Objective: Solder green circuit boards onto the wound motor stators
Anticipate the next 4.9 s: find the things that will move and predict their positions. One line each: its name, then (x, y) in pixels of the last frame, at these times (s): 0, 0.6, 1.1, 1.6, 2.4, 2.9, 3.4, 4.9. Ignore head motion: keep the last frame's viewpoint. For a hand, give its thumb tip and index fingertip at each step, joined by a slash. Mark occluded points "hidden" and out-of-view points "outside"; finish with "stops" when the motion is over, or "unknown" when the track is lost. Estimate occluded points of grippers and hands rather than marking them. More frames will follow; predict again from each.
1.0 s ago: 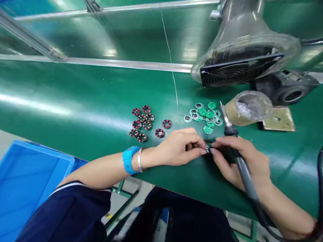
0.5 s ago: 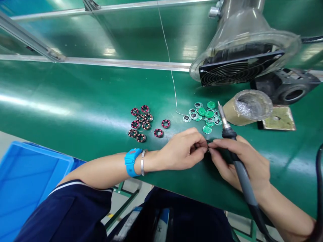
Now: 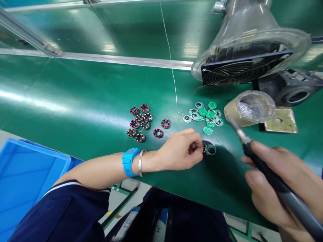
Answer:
soldering iron: (275, 182) (263, 189) (277, 173) (289, 159) (251, 170) (235, 165) (238, 168) (241, 172)
stator with attached green circuit board: (209, 149) (209, 149) (209, 150) (209, 150) (216, 152) (206, 151) (206, 167) (202, 170)
left hand: (198, 152)/(199, 153) (198, 152)/(200, 153) (198, 151)/(199, 153) (198, 151)/(198, 153) (206, 152)/(209, 152) (202, 155)/(209, 152) (203, 172)/(202, 168) (195, 144)/(196, 150)
right hand: (257, 171)/(258, 151) (244, 182)/(234, 171) unknown

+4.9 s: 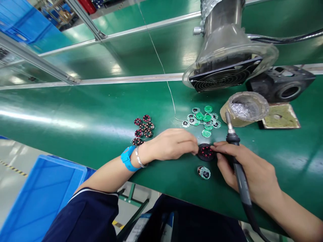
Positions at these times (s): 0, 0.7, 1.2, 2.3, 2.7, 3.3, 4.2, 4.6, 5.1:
soldering iron: (240, 171) (237, 172) (255, 172) (261, 169) (237, 166) (235, 164) (252, 173) (250, 193) (234, 190)
round green circuit board: (185, 124) (185, 124) (186, 125) (221, 149) (208, 152) stops
left hand: (192, 146)/(195, 152) (197, 152)/(204, 153) (188, 130)/(186, 123) (198, 146)/(209, 143) (205, 157)/(205, 150) (200, 151)/(203, 152) (197, 149)/(199, 151) stops
right hand: (221, 155)/(216, 149) (219, 157)/(216, 150) (230, 154)/(230, 148) (221, 157)/(229, 144) (209, 157)/(210, 143) (213, 155)/(210, 144) (232, 164)/(220, 148) (240, 191)/(229, 172) (224, 182)/(216, 172)

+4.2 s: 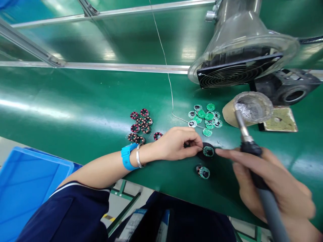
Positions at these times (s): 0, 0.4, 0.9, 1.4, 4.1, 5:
soldering iron: (260, 178) (254, 197) (240, 195) (245, 196) (263, 205) (255, 201)
right hand: (235, 166)/(229, 151) (242, 194)/(233, 175) (228, 185)/(222, 175) (233, 187)/(225, 177) (242, 194)/(246, 183) (241, 192)/(241, 185)

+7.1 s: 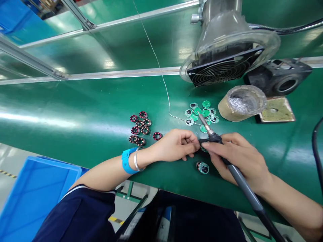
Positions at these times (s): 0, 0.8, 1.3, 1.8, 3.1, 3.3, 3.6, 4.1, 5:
soldering iron: (233, 169) (259, 179) (252, 178) (259, 176) (235, 167) (232, 169) (249, 167) (253, 181) (259, 180)
left hand: (197, 149)/(198, 149) (197, 150)/(197, 150) (196, 149)/(196, 150) (196, 149)/(196, 151) (204, 150)/(201, 151) (200, 149)/(199, 150) (196, 149)/(197, 151) stops
right hand: (212, 151)/(203, 145) (248, 175)/(235, 165) (240, 171)/(229, 163) (252, 172)/(239, 165) (212, 150)/(207, 144) (213, 152)/(204, 145) (226, 152)/(221, 139) (240, 177)/(227, 165) (250, 178)/(238, 167)

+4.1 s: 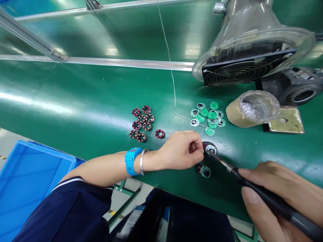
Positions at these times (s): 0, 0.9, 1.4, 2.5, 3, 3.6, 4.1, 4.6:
soldering iron: (262, 194) (269, 193) (255, 181) hidden (238, 202) stops
right hand: (246, 186)/(235, 173) (257, 189)/(247, 177) (226, 160)/(225, 148) unknown

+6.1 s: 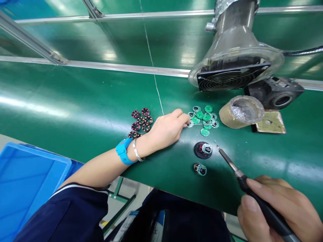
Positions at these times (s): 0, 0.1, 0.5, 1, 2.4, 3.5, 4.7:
soldering iron: hidden hidden (241, 197) (236, 193) (238, 193) (245, 196) (232, 169)
solder wire: (154, 74) (148, 74) (136, 75) (141, 79) (156, 78) stops
left hand: (182, 124)/(186, 125) (180, 130)/(186, 131) (180, 146)/(182, 147) (181, 145)/(180, 147) (195, 150)/(196, 151) (199, 149)/(197, 151) (196, 150)/(198, 152)

